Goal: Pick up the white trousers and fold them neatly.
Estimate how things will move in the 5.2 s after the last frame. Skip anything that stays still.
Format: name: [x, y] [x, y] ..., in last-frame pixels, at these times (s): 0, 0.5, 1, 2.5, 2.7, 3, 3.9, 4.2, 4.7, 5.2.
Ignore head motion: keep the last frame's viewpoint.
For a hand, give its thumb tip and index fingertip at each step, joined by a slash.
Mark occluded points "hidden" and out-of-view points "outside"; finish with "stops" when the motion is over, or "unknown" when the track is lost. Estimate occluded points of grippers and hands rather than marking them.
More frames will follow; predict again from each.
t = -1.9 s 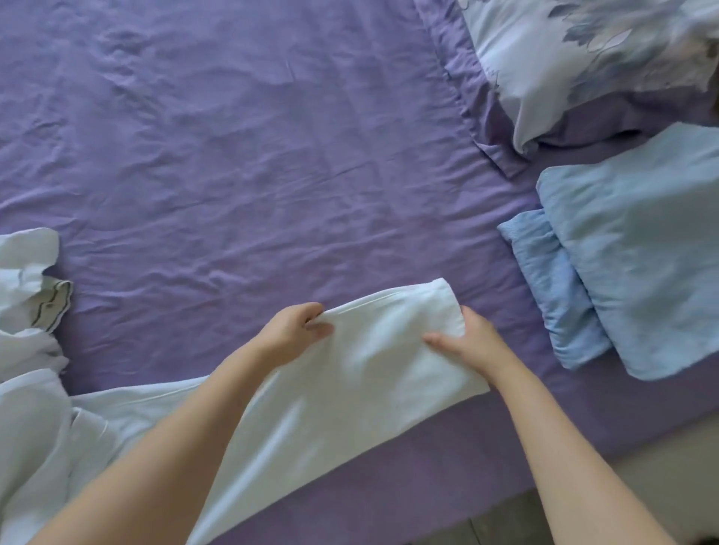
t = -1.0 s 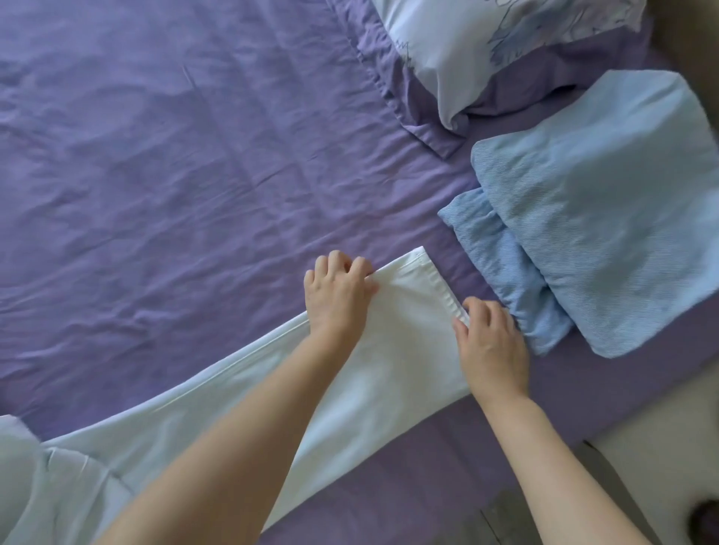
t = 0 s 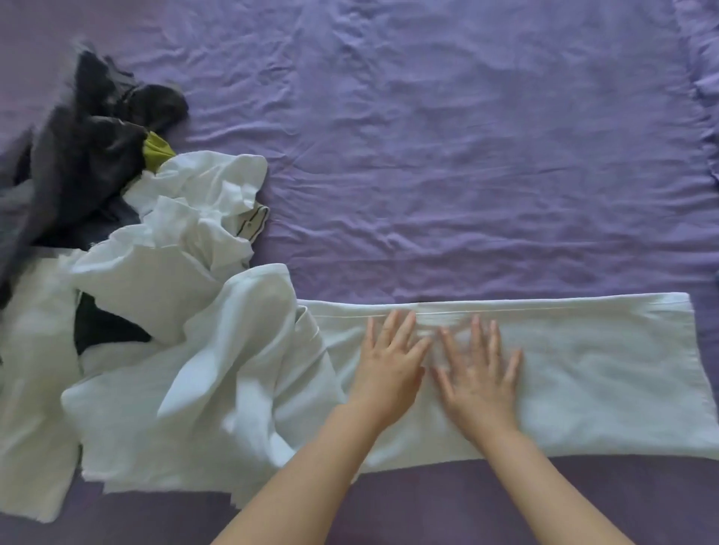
white trousers: [337, 382] [337, 382] [319, 391] [482, 388] [533, 404] [537, 405] [398, 385] [398, 385] [309, 402] [320, 390]
left hand: [420, 369]/[427, 337] [238, 331]/[213, 292] [229, 293]/[238, 272] [692, 228]/[673, 248] outside/[706, 283] [665, 291]/[656, 292] [484, 370]/[475, 315] [370, 332]/[368, 297] [282, 326]/[287, 305] [267, 300]/[266, 292]
right hand: [430, 364]/[443, 327] [291, 359]/[306, 319] [254, 303]/[294, 263] outside outside [701, 406]/[704, 397] [498, 393]/[507, 343] [421, 371]/[416, 337] [325, 336]/[317, 316] [366, 330]/[344, 292]

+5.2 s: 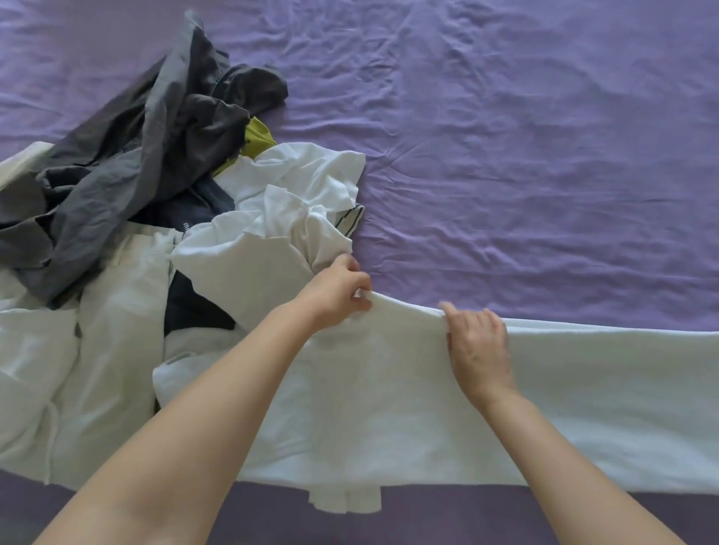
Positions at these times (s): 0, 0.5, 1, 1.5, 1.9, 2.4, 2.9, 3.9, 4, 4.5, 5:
white trousers: [421, 399] [424, 396] [424, 396] [424, 396] [389, 384] [396, 388] [487, 427] [612, 401] [620, 403] [580, 406] [580, 406]
left hand: [368, 302]/[364, 294] [367, 345]/[371, 350] [336, 426]/[293, 373] [212, 422]/[151, 410] [170, 442]/[166, 437] [202, 448]/[190, 444] [342, 474]/[319, 395] [521, 416]/[499, 360] [514, 413]/[492, 358] [495, 400]/[470, 346] [480, 399]/[468, 357]
right hand: [462, 342]/[449, 303] [412, 352]/[422, 306] [360, 459]/[343, 400] [263, 463]/[254, 413] [280, 477]/[275, 479] [271, 448]/[260, 397] [319, 380]/[300, 370] [545, 404]/[587, 359] [543, 406]/[582, 360] [508, 407]/[540, 358] [495, 407]/[508, 358]

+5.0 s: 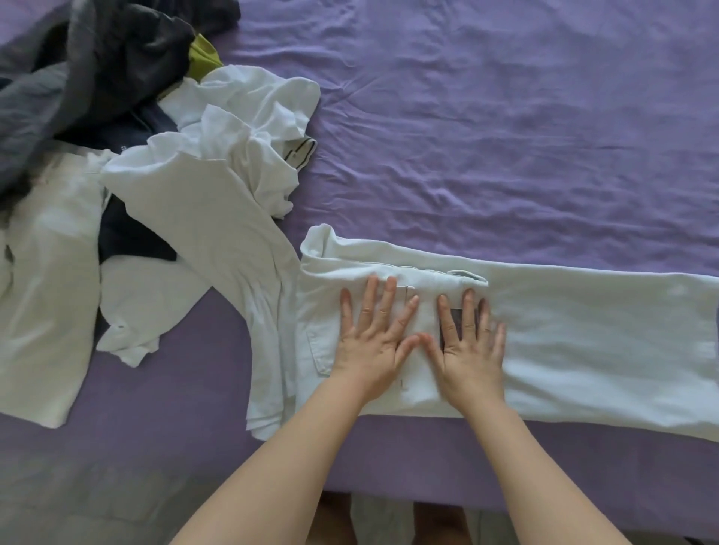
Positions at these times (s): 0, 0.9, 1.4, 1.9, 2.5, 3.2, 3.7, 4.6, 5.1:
white trousers: [511, 343] [523, 356] [636, 364] [619, 350] [598, 343] outside outside outside outside
left hand: [416, 334]/[410, 296] [348, 297]/[356, 286] outside [611, 347]/[627, 292] [573, 347]/[522, 296] [652, 337]/[648, 369] outside outside outside
right hand: [426, 338]/[447, 296] [329, 346]/[349, 285] [687, 365]/outside outside [678, 342]/outside outside outside outside outside

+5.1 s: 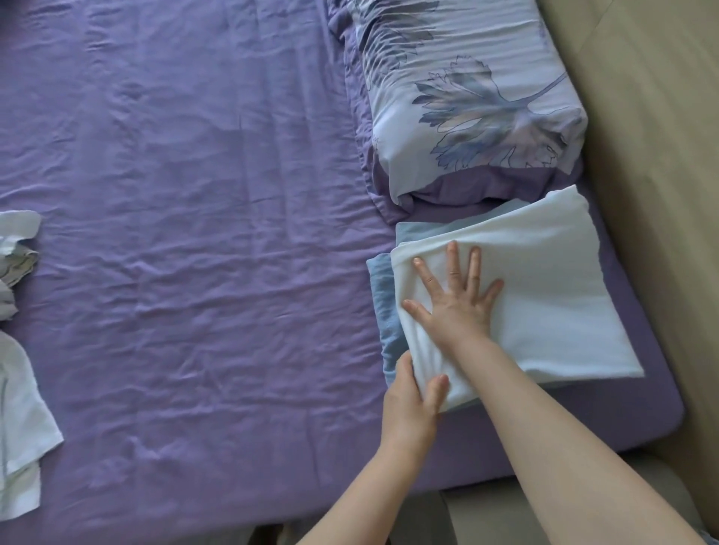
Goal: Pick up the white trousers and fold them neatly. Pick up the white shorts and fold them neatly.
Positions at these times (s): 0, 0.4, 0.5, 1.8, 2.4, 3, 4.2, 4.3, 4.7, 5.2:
white trousers: [511, 298] [508, 314] [482, 315] stops
left hand: [443, 374]/[433, 356] [415, 393]/[421, 416] [384, 401]/[391, 418] outside outside outside unknown
right hand: [404, 300]/[418, 256] [406, 317]/[418, 273] [401, 345]/[414, 302] outside outside outside outside unknown

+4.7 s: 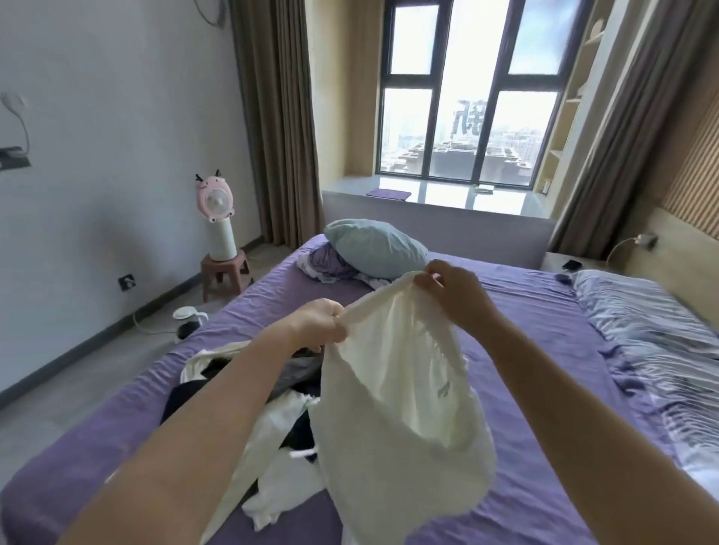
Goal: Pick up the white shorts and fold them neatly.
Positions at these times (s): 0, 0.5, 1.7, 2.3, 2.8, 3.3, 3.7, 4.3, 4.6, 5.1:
white drawstring shorts: [399, 416] [426, 398] [333, 383] [323, 434] [337, 431] [378, 514] [541, 522] outside outside outside
left hand: [339, 333]/[341, 331] [341, 302]/[357, 303] [293, 251]/[278, 261] [301, 269]/[266, 277] [309, 263]/[310, 275] [372, 294]/[357, 303] [418, 312]/[419, 327] [541, 360]/[523, 353] [545, 355]/[513, 359] [596, 392]/[590, 408]
right hand: [419, 274]/[422, 280] [529, 292]/[533, 304] [472, 300]/[464, 296] [483, 334]/[474, 330] [472, 367]/[455, 348] [527, 483]/[592, 506] [697, 430]/outside outside outside [691, 422]/[692, 423]

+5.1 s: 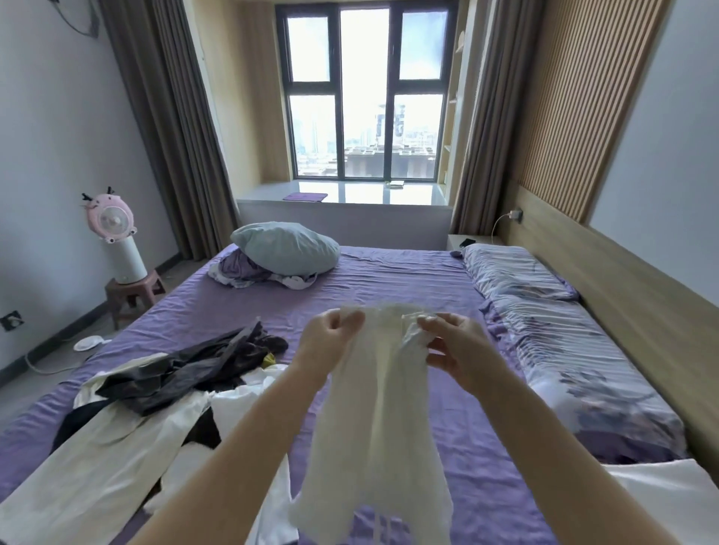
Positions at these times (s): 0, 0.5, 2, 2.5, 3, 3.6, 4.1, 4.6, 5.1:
white drawstring shorts: [376, 427] [381, 439] [397, 412] [383, 356] [384, 388] [383, 454] [379, 494] stops
left hand: [359, 314]/[361, 327] [390, 313]/[394, 325] [358, 325]/[359, 326] [368, 306]/[370, 302] [358, 401]/[357, 395] [351, 490]/[335, 469] [350, 543]/[331, 515] [379, 490]/[379, 462] [417, 448]/[410, 425]
right hand: [416, 321]/[417, 322] [387, 335]/[397, 321] [421, 324]/[414, 329] [412, 309]/[418, 309] [396, 404]/[398, 402] [394, 501]/[415, 503] outside/[408, 536] [384, 490]/[394, 465] [437, 451]/[459, 441]

